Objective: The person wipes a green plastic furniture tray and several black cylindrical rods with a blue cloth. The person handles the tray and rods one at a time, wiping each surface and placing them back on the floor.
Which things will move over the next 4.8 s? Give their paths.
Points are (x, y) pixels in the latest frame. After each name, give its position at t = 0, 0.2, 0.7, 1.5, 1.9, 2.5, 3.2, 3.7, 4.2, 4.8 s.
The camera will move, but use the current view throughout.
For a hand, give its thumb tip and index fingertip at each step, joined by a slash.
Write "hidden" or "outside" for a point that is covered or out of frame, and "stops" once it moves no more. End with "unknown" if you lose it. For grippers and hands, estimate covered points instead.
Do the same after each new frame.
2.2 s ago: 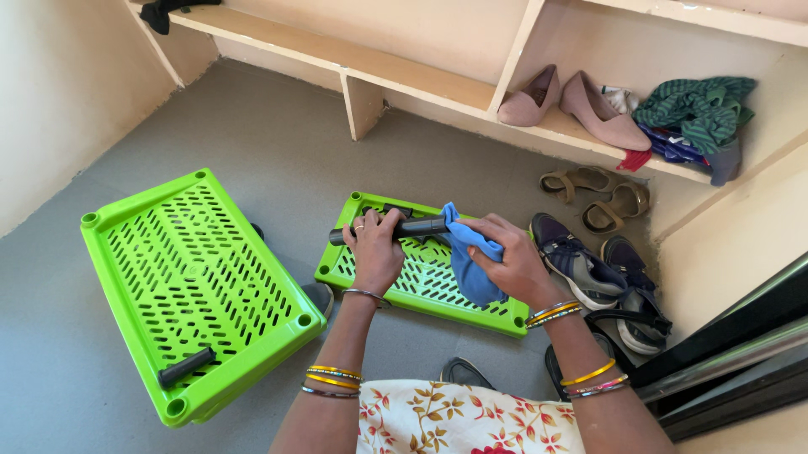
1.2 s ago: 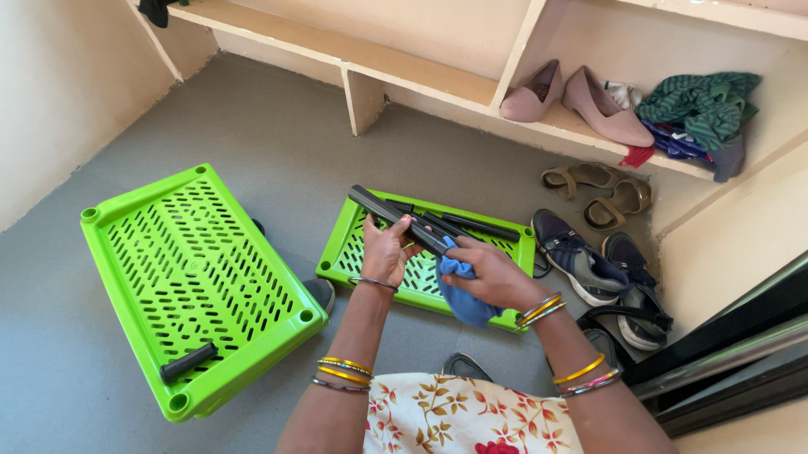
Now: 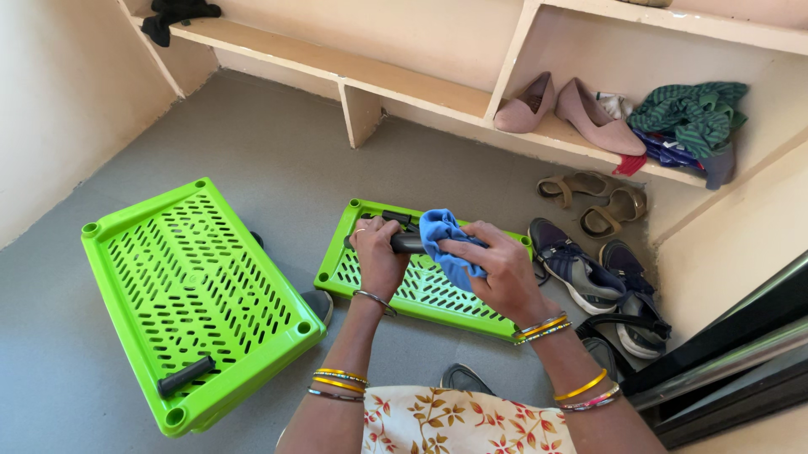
blue cloth: (451, 248) (451, 264) (463, 273) (475, 251) (533, 224) (548, 213) (538, 245) (500, 271) (408, 197) (418, 179)
long black plastic rod: (401, 243) (395, 244) (409, 261) (442, 239) (490, 192) (507, 149) (492, 234) (468, 257) (403, 249) (389, 220)
left hand: (405, 244)/(402, 236) (400, 246)/(401, 237) (421, 264)/(419, 257) (463, 251)/(446, 236) (559, 300)/(577, 300) (611, 394)/(641, 413) (604, 399)/(540, 424) (481, 270)/(473, 252) (399, 211)/(389, 216) (414, 214)/(403, 220)
right hand: (455, 265)/(441, 242) (439, 272)/(445, 243) (449, 257)/(457, 249) (472, 228)/(470, 220) (557, 195)/(563, 202) (608, 181)/(610, 171) (527, 235)/(540, 223) (493, 259)/(495, 244) (433, 285)/(434, 283) (385, 385)/(394, 356)

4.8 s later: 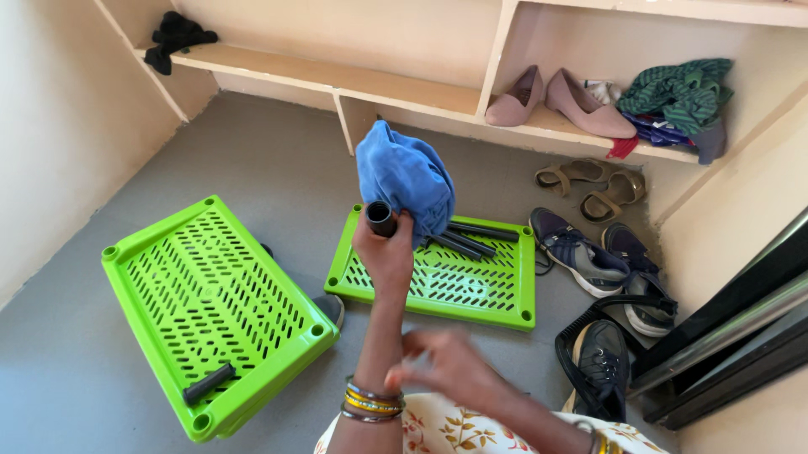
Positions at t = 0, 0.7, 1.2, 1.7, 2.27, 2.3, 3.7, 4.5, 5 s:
blue cloth: (407, 180) (495, 272) (475, 299) (479, 283) (448, 281) (451, 274) (483, 268) (466, 257) (461, 242)
long black plastic rod: (381, 222) (415, 249) (435, 245) (443, 255) (376, 236) (379, 240) (428, 309) (443, 286) (440, 285)
left hand: (405, 215)/(394, 222) (441, 255)/(451, 238) (452, 245)/(446, 230) (467, 267)/(458, 266) (390, 245)/(383, 230) (387, 248)/(377, 228) (458, 291)/(454, 229) (441, 247)/(441, 237) (444, 246)/(438, 238)
right hand: (386, 382)/(394, 354) (502, 257)/(503, 236) (493, 252)/(490, 236) (505, 262)/(518, 222) (483, 261)/(482, 259) (487, 252)/(486, 251) (486, 259)/(479, 244) (485, 252)/(469, 252) (481, 244)/(489, 232)

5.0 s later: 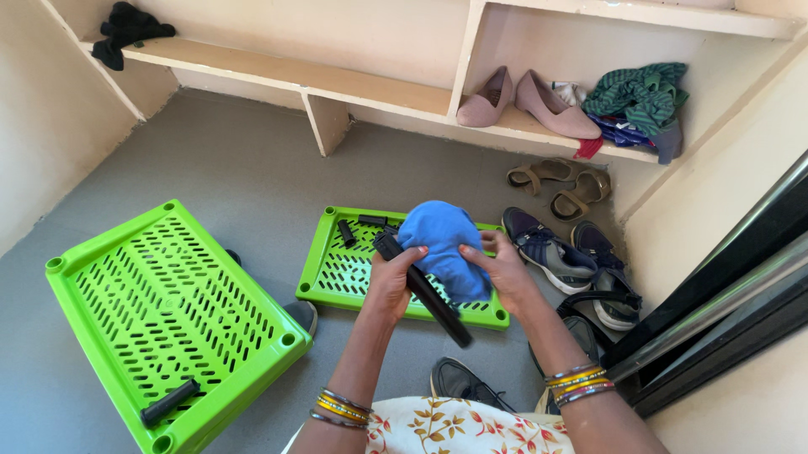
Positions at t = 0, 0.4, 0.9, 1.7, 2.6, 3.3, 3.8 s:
blue cloth: (444, 246) (466, 266) (468, 273) (447, 291) (499, 266) (417, 279) (429, 300)
long black plastic rod: (423, 290) (427, 298) (423, 294) (373, 280) (396, 301) (425, 315) (408, 281)
left hand: (426, 251)/(421, 242) (435, 249)/(435, 245) (460, 276)/(445, 235) (424, 269)/(424, 255) (413, 244)/(422, 259) (401, 244)/(411, 244) (387, 228)/(404, 237)
right hand: (464, 247)/(472, 234) (452, 255)/(452, 235) (469, 246)/(456, 236) (433, 287)/(429, 270) (519, 222)/(511, 209) (413, 285)/(415, 260) (410, 307)/(408, 251)

